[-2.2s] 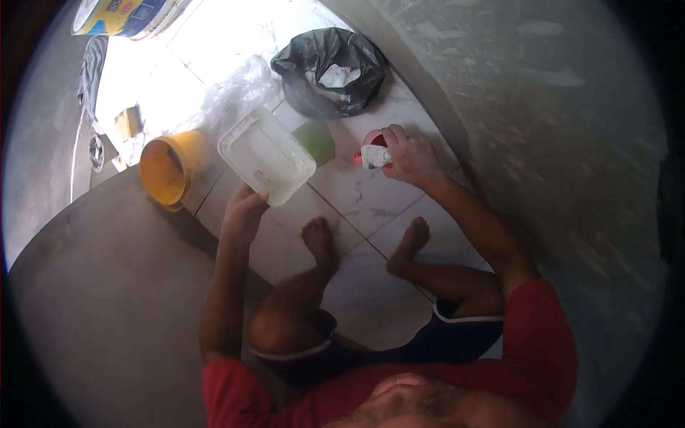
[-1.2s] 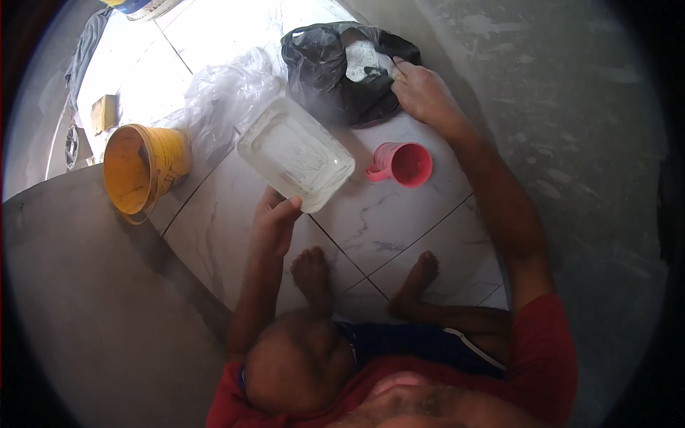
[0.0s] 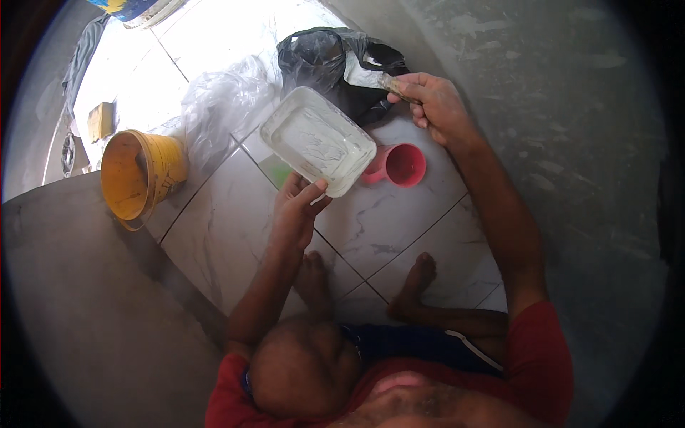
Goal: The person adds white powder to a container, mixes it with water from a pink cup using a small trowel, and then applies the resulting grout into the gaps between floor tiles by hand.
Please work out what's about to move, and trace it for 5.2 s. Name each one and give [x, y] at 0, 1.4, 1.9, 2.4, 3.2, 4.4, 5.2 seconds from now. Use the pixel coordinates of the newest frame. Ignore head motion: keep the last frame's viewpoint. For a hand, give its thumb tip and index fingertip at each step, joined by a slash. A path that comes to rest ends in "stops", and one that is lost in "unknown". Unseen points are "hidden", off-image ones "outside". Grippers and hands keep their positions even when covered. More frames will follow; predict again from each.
small trowel with wooden handle: [385, 81] [361, 71] [372, 77] [385, 79] [380, 118] [388, 84] [365, 149]
right hand: [398, 84]/[396, 86] [361, 65]/[371, 73] [377, 73]/[373, 74] [403, 81]/[395, 83] [401, 127]/[404, 116] [410, 84]/[405, 89] [388, 167]/[388, 155]

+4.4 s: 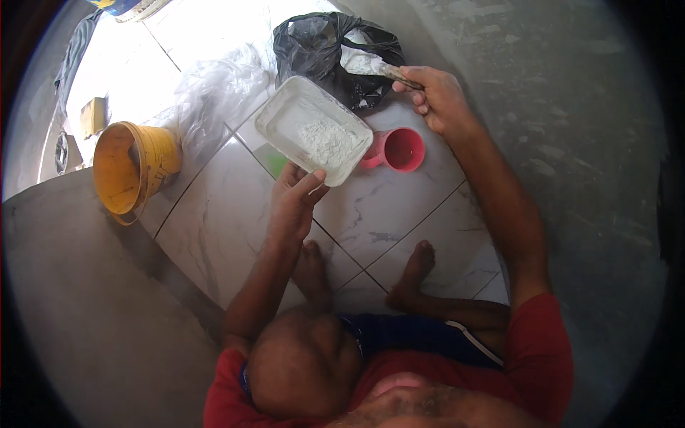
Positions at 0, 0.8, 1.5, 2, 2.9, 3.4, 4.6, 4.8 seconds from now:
white rectangular plastic container: [314, 131] [314, 139] [305, 139] [291, 148] [325, 153] [323, 154] stops
small trowel with wooden handle: [384, 70] [362, 133] [357, 157] [341, 165] [365, 188] [365, 188] [364, 184] [360, 182]
pink plastic cup: [397, 149] [397, 149] [397, 149] [397, 149] [386, 153] [378, 155] [411, 130] [409, 138]
left hand: [320, 171]/[314, 153] [314, 178]/[314, 160] [314, 182]/[305, 162] [298, 190]/[289, 167] [317, 194]/[313, 169] stops
right hand: [407, 69]/[401, 74] [386, 151]/[386, 139] [371, 163]/[374, 150] [397, 184]/[425, 131] [390, 174]/[386, 125] [391, 165]/[381, 126] [403, 148]/[420, 112] [403, 156]/[422, 120]

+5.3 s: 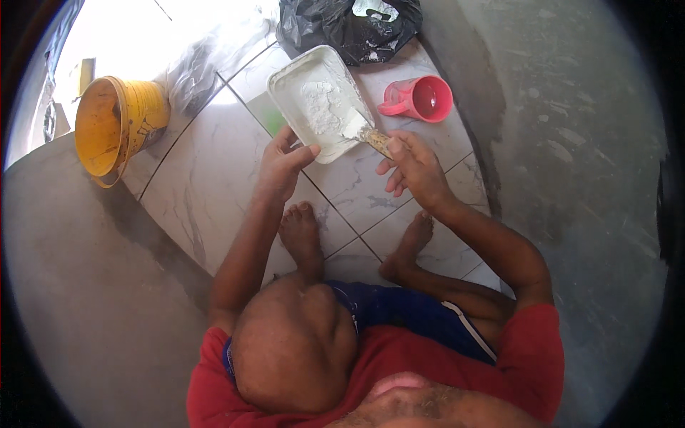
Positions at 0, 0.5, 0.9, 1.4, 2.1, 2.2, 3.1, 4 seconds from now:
white rectangular plastic container: [320, 103] [323, 106] [326, 109] [321, 109] [319, 108] [319, 108] [324, 112] [327, 115]
small trowel with wooden handle: [368, 134] [377, 122] [373, 121] [370, 123] [365, 122] [365, 122] [349, 120] [348, 109]
left hand: [315, 148]/[311, 122] [321, 150]/[317, 124] [324, 154]/[324, 128] [320, 153]/[318, 129] [318, 151]/[318, 129] [319, 151]/[319, 129] [327, 155]/[324, 132] [327, 157]/[325, 135]
right hand: [392, 142]/[386, 139] [385, 136]/[388, 120] [382, 138]/[385, 118] [376, 136]/[386, 134] [374, 131]/[380, 129] [374, 131]/[380, 129] [359, 126]/[365, 124] [357, 115]/[360, 104]

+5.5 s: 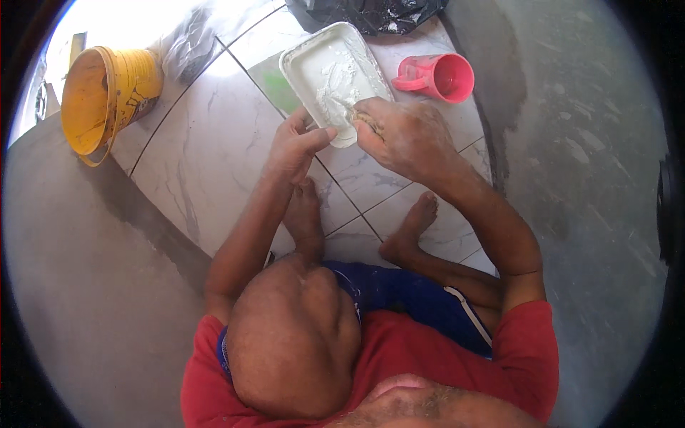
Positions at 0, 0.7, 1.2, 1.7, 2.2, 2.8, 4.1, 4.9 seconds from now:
small trowel with wooden handle: [354, 113] [371, 101] [372, 102] [356, 102] [358, 99] [359, 97] [359, 97] [341, 122]
right hand: [365, 122]/[371, 114] [381, 117]/[382, 98] [385, 119]/[386, 99] [368, 120]/[367, 98] [369, 121]/[369, 96] [374, 121]/[372, 95] [372, 119]/[370, 98] [355, 133]/[356, 114]

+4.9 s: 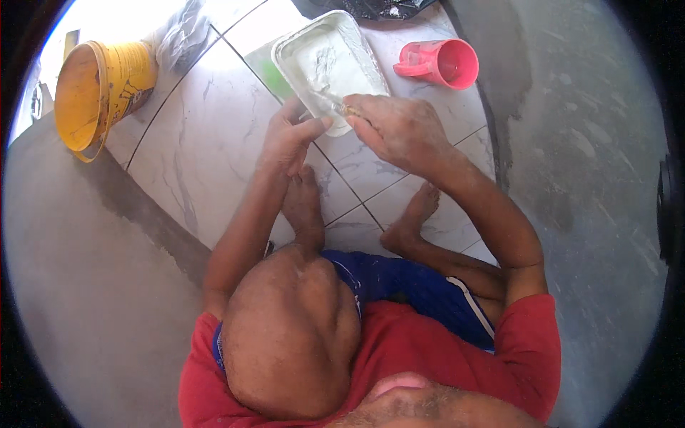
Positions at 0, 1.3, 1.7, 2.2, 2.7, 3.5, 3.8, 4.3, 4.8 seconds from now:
white rectangular plastic container: [329, 71] [335, 82] [329, 85] [326, 81] [327, 79] [327, 76] [320, 74] [320, 78] [326, 83]
small trowel with wooden handle: [342, 108] [379, 77] [376, 103] [370, 99] [362, 78] [346, 60] [337, 97] [341, 103] [340, 119]
left hand: [327, 118]/[322, 94] [323, 125]/[319, 101] [324, 123]/[318, 101] [322, 119]/[315, 97] [322, 119]/[316, 96] [320, 115]/[317, 95] [314, 113]/[315, 95] [313, 119]/[315, 98] [318, 129]/[318, 105]
right hand: [358, 119]/[358, 99] [407, 101]/[388, 82] [401, 115]/[390, 103] [390, 112]/[371, 98] [388, 97]/[368, 81] [377, 83]/[363, 65] [364, 121]/[341, 93] [364, 124]/[355, 111] [359, 112]/[365, 104]

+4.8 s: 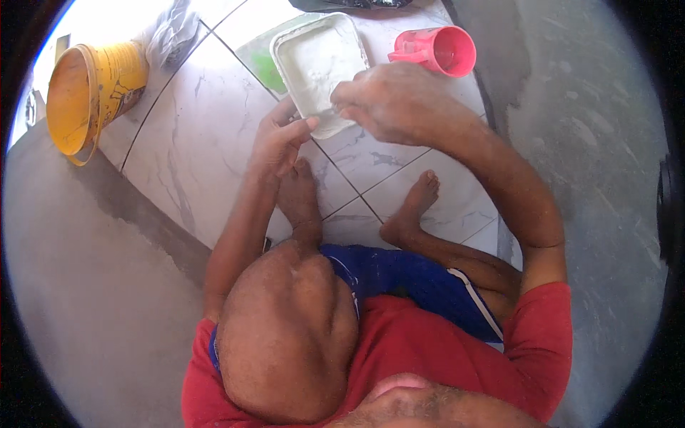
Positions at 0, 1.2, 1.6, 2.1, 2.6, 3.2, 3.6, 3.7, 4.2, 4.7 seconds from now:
small trowel with wooden handle: [335, 109] [332, 73] [319, 86] [329, 68] [325, 92] [334, 81] [341, 105] [337, 90] [338, 68] [327, 85]
left hand: [312, 121]/[313, 96] [314, 116]/[313, 90] [310, 113]/[310, 87] [310, 110]/[311, 86] [304, 107]/[307, 87] [305, 105]/[310, 86] [309, 110]/[313, 89] [312, 113]/[315, 92] [309, 114]/[313, 93] [307, 111]/[313, 91]
right hand: [354, 101]/[360, 93] [338, 75]/[350, 77] [333, 88]/[346, 87] [338, 73]/[350, 72] [344, 114]/[340, 98] [350, 111]/[350, 101] [358, 117]/[363, 107] [357, 101]/[363, 90] [362, 93]/[356, 77] [353, 105]/[340, 89]

